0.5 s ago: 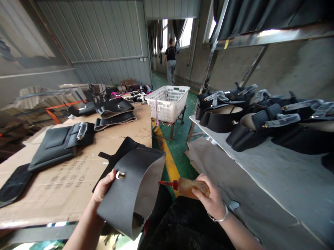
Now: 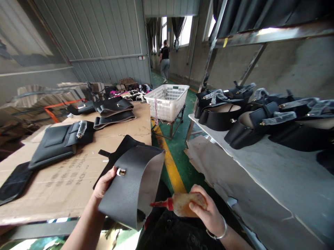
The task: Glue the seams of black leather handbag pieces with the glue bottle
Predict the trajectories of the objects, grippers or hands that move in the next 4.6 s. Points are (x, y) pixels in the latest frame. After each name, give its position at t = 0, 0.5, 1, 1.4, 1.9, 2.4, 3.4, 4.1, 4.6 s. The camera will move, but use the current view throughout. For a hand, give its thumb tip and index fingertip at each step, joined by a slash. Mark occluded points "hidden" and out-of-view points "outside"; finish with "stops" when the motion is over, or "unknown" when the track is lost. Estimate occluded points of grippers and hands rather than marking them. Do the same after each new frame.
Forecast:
black leather handbag with open sides: (131, 182) (133, 182) (133, 183) (133, 184) (135, 178) (135, 174) (136, 168) stops
glue bottle with red nozzle: (185, 204) (192, 186) (184, 216) (185, 211) (184, 210) (202, 192) (192, 186) (191, 180) (190, 178)
left hand: (119, 169)/(121, 172) (118, 170)/(122, 172) (121, 170)/(122, 172) (125, 172)/(125, 174) (131, 169)/(132, 159) unknown
right hand: (190, 202)/(191, 197) (195, 185)/(198, 180) (189, 210)/(189, 204) (192, 208)/(192, 204) (190, 205)/(190, 198) (210, 189)/(209, 186) (196, 184)/(198, 180) (195, 178)/(197, 175) (193, 177)/(195, 173)

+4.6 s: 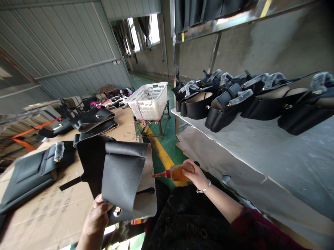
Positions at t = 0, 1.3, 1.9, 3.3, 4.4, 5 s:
glue bottle with red nozzle: (179, 172) (183, 177) (182, 184) (186, 182) (181, 184) (185, 182)
right hand: (181, 170)/(183, 166) (185, 175)/(188, 172) (186, 180)/(187, 177) (188, 181)/(191, 176) (185, 182)/(187, 177) (187, 180)/(190, 175)

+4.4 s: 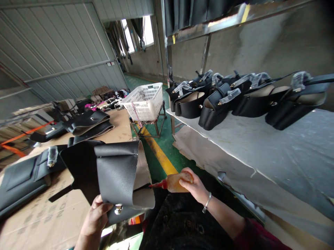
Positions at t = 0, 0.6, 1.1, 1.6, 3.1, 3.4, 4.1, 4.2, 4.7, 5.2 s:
black leather handbag with open sides: (116, 178) (117, 177) (117, 178) (116, 177) (92, 168) (100, 176) (113, 191) stops
glue bottle with red nozzle: (176, 183) (180, 180) (181, 188) (180, 183) (196, 178) (193, 185) (179, 176) (177, 177) (179, 185) (178, 178)
left hand: (112, 204)/(112, 201) (114, 205)/(114, 201) (115, 204)/(115, 201) (114, 205)/(114, 202) (65, 184)/(67, 171) unknown
right hand: (180, 180)/(183, 176) (183, 178)/(185, 173) (184, 185)/(184, 178) (182, 181)/(185, 176) (202, 175)/(197, 171) (198, 182)/(199, 176) (181, 175)/(184, 170) (180, 176)/(183, 171) (181, 182)/(183, 177) (180, 176)/(183, 171)

